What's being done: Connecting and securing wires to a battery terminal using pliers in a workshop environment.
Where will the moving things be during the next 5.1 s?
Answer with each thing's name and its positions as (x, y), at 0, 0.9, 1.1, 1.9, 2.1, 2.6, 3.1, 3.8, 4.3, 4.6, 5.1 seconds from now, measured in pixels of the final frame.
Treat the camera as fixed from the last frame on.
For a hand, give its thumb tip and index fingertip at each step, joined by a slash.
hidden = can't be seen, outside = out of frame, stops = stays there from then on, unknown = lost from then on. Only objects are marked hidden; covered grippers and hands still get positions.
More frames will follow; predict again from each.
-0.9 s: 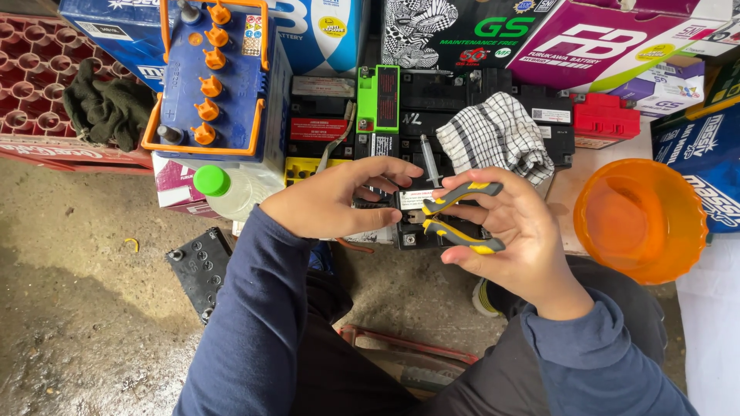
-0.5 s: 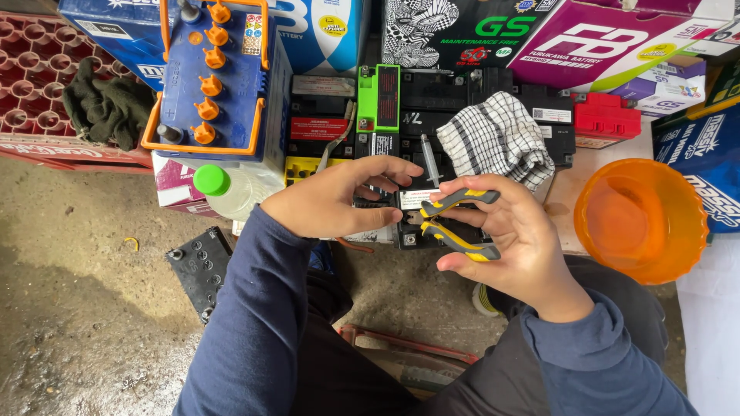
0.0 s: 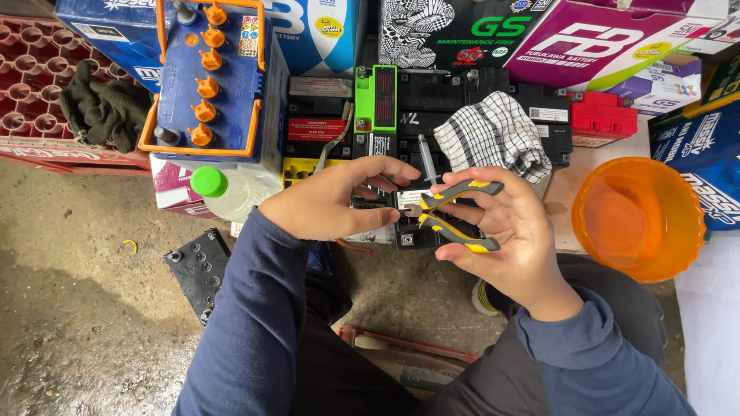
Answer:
yellow and grey handled pliers: (451, 213) (464, 202) (471, 200) (595, 247) (589, 293) (567, 288) (519, 245) (493, 237) (500, 236) (495, 238) (539, 258)
left hand: (395, 216)/(418, 179) (407, 201)/(418, 195) (410, 198)/(418, 194) (485, 260)/(481, 253) (530, 308)/(528, 296) (510, 279)/(514, 290) (490, 287)/(484, 269) (465, 351)/(461, 323) (448, 336)/(449, 310) (451, 333)/(450, 310) (446, 325)/(444, 297)
right hand: (442, 253)/(473, 181) (461, 238)/(501, 168) (463, 238)/(508, 170) (562, 227)/(540, 238) (538, 290)/(550, 285) (535, 288)/(536, 280) (511, 259)/(508, 248) (488, 247)/(486, 239) (496, 245)/(487, 234) (492, 248)/(484, 239) (518, 278)/(514, 244)

